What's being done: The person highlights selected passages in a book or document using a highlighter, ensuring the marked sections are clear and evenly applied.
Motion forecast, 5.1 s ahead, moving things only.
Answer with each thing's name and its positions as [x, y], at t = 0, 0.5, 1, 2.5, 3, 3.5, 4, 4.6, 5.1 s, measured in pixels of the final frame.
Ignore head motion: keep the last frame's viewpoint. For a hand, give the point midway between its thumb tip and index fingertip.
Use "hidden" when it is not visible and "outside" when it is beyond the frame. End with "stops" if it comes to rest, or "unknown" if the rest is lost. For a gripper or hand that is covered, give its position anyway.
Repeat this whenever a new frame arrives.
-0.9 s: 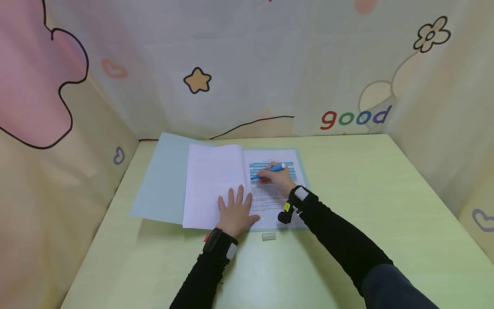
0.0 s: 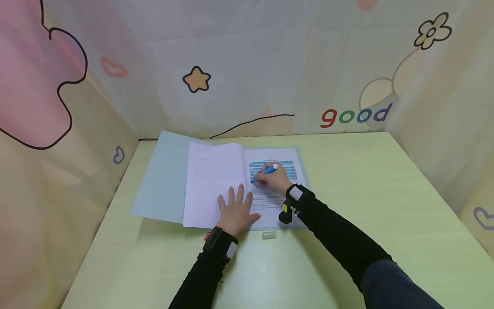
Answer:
blue highlighter: [266, 173] [265, 171] [266, 171] [270, 171] [271, 171] [274, 170] [275, 170] stops
right hand: [260, 175] [260, 175] [261, 175] [266, 175] [267, 175] [270, 174] [270, 174] stops

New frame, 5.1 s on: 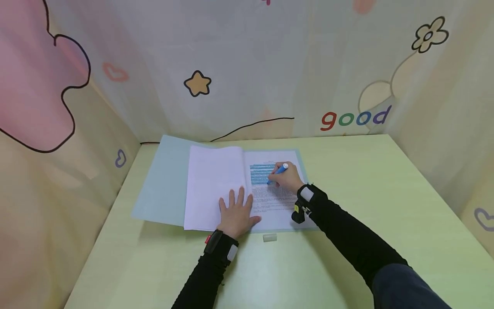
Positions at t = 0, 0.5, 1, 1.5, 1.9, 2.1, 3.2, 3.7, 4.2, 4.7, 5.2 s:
blue highlighter: [279, 173] [280, 173] [281, 173] [282, 173] [283, 173] [284, 172] [287, 172] [288, 172] stops
right hand: [274, 176] [275, 176] [276, 176] [277, 176] [278, 176] [279, 176] [282, 175] stops

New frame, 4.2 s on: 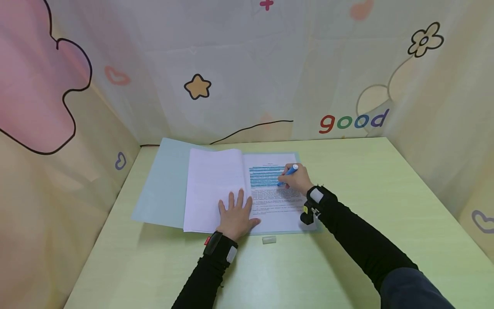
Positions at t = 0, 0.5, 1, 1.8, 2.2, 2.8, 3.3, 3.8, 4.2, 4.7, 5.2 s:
blue highlighter: [289, 173] [290, 174] [291, 173] [293, 173] [294, 174] [295, 173] [297, 173] stops
right hand: [282, 177] [284, 177] [285, 177] [287, 177] [288, 177] [289, 177] [291, 176] stops

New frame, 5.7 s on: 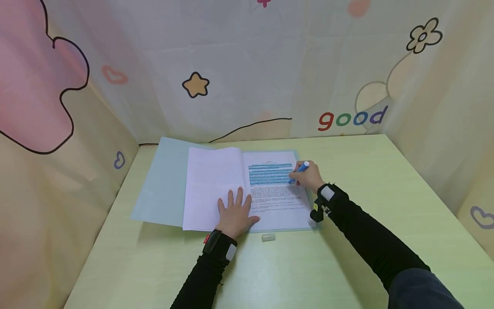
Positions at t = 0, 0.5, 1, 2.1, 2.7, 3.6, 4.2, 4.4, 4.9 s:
blue highlighter: [300, 172] [302, 171] [303, 171] [307, 171] [312, 166] [324, 159] [320, 161] [318, 162] [313, 163]
clear highlighter cap: [268, 238] [268, 238] [268, 238] [268, 238] [268, 238] [264, 213] [262, 197] [261, 195] [261, 190]
right hand: [294, 174] [295, 174] [296, 174] [299, 173] [302, 166] [314, 155] [312, 158] [311, 159] [307, 161]

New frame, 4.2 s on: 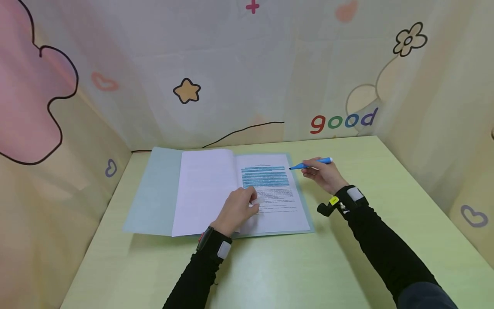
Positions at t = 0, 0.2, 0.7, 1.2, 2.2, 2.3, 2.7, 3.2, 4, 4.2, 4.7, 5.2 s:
blue highlighter: [312, 164] [310, 165] [305, 166] [299, 168] [293, 171] [292, 171] [291, 172] [289, 174] [287, 177] [286, 176] [288, 175] [283, 181]
clear highlighter cap: [255, 201] [254, 199] [254, 194] [257, 191] [260, 188] [260, 188] [261, 186] [263, 186] [268, 185] [268, 184] [270, 184] [264, 187]
left hand: [259, 201] [258, 197] [259, 192] [260, 190] [263, 188] [263, 187] [265, 185] [267, 185] [270, 185] [270, 185] [271, 185] [266, 189]
right hand: [304, 161] [303, 162] [299, 164] [293, 165] [288, 168] [287, 168] [285, 170] [283, 172] [282, 174] [281, 174] [281, 176] [278, 181]

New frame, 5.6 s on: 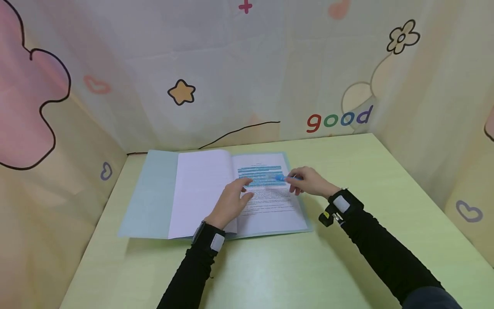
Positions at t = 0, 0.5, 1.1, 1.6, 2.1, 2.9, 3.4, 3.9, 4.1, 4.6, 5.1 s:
blue highlighter: [289, 178] [322, 172] [314, 174] [302, 177] stops
clear highlighter cap: [275, 178] [315, 161] [308, 163] [296, 165] stops
white document pages: [203, 192] [203, 192] [203, 192] [203, 192] [205, 192] [207, 178] [217, 171] [242, 176] [252, 177] [262, 185] [265, 188]
left hand: [256, 186] [238, 185] [214, 188] [174, 191] [156, 192] [153, 192] [153, 193] [153, 195] [152, 195] [148, 197] [141, 198]
right hand: [289, 181] [321, 173] [304, 171] [226, 220] [214, 225] [222, 215] [238, 216] [254, 217] [255, 210] [263, 224] [268, 226]

